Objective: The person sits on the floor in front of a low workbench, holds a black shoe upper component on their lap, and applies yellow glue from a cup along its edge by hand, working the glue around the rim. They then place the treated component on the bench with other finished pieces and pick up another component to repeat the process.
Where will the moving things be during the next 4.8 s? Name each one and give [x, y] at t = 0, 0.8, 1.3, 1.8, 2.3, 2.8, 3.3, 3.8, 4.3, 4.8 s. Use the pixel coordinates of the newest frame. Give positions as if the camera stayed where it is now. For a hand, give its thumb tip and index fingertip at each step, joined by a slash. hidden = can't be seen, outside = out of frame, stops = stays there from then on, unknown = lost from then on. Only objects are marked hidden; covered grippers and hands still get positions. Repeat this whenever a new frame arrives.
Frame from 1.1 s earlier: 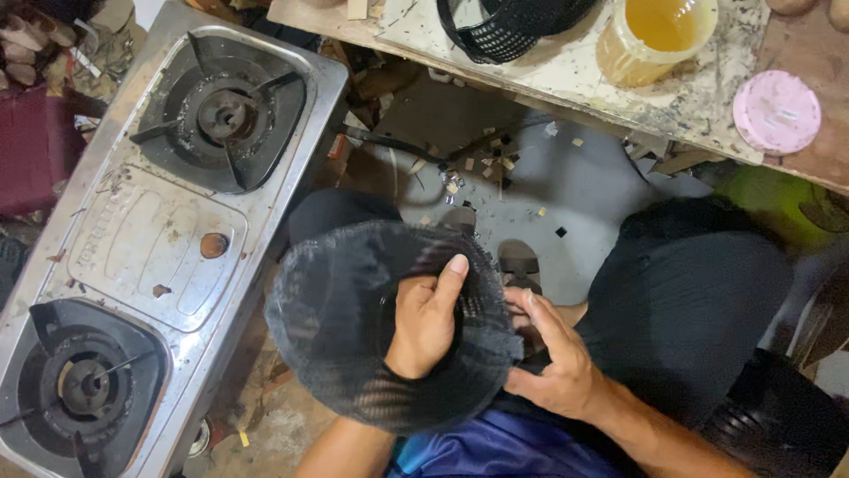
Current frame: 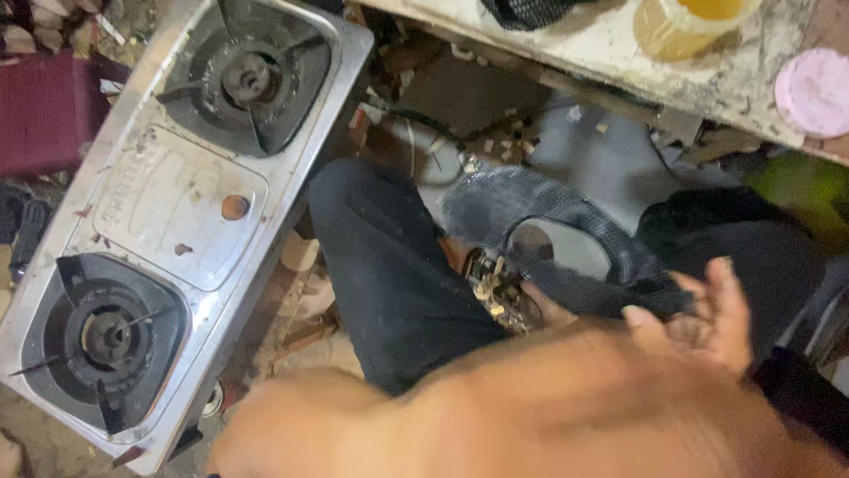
black mesh shoe upper with glued rim: [557, 246] [792, 361] [700, 297] [699, 292] [737, 311] [798, 342] hidden hidden hidden hidden
left hand: [682, 442]/[749, 427] [380, 138]/[371, 125] [365, 145]/[355, 131] [387, 150]/[374, 132] [410, 151]/[396, 131] [442, 187]/[432, 176] [441, 191]/[431, 173] [426, 198]/[410, 187] [419, 201]/[399, 187] [434, 202]/[418, 190]
right hand: [633, 311]/[717, 268] [818, 408]/outside [767, 299]/[793, 309] [737, 305]/[718, 302] [826, 355]/[776, 281] [615, 259]/[635, 216] [691, 252]/[722, 213] [675, 196]/[734, 148] [669, 172]/[738, 122] [678, 169]/[764, 130]

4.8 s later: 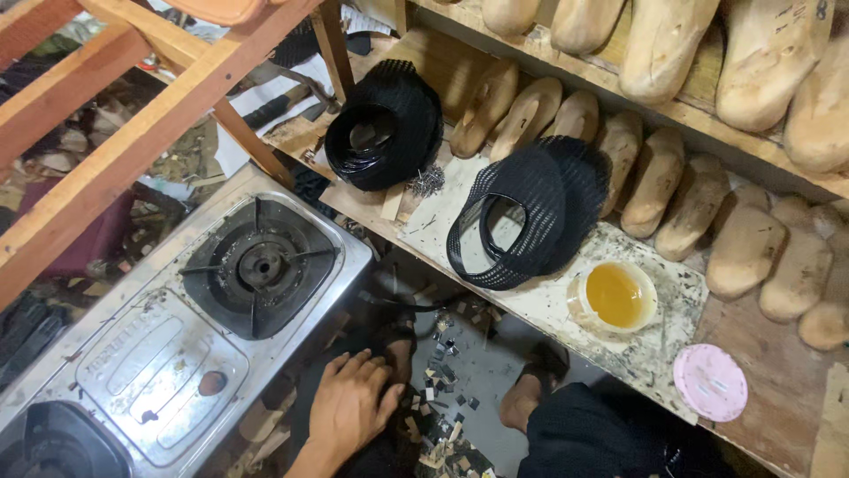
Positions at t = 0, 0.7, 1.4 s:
black mesh shoe upper: [523, 210] [523, 210] [412, 318]
left hand: [397, 388]/[384, 370] [434, 365]/[430, 331] [402, 347]/[401, 348]
right hand: [604, 421]/[671, 405] [603, 471]/[665, 444] [579, 477]/[595, 447]

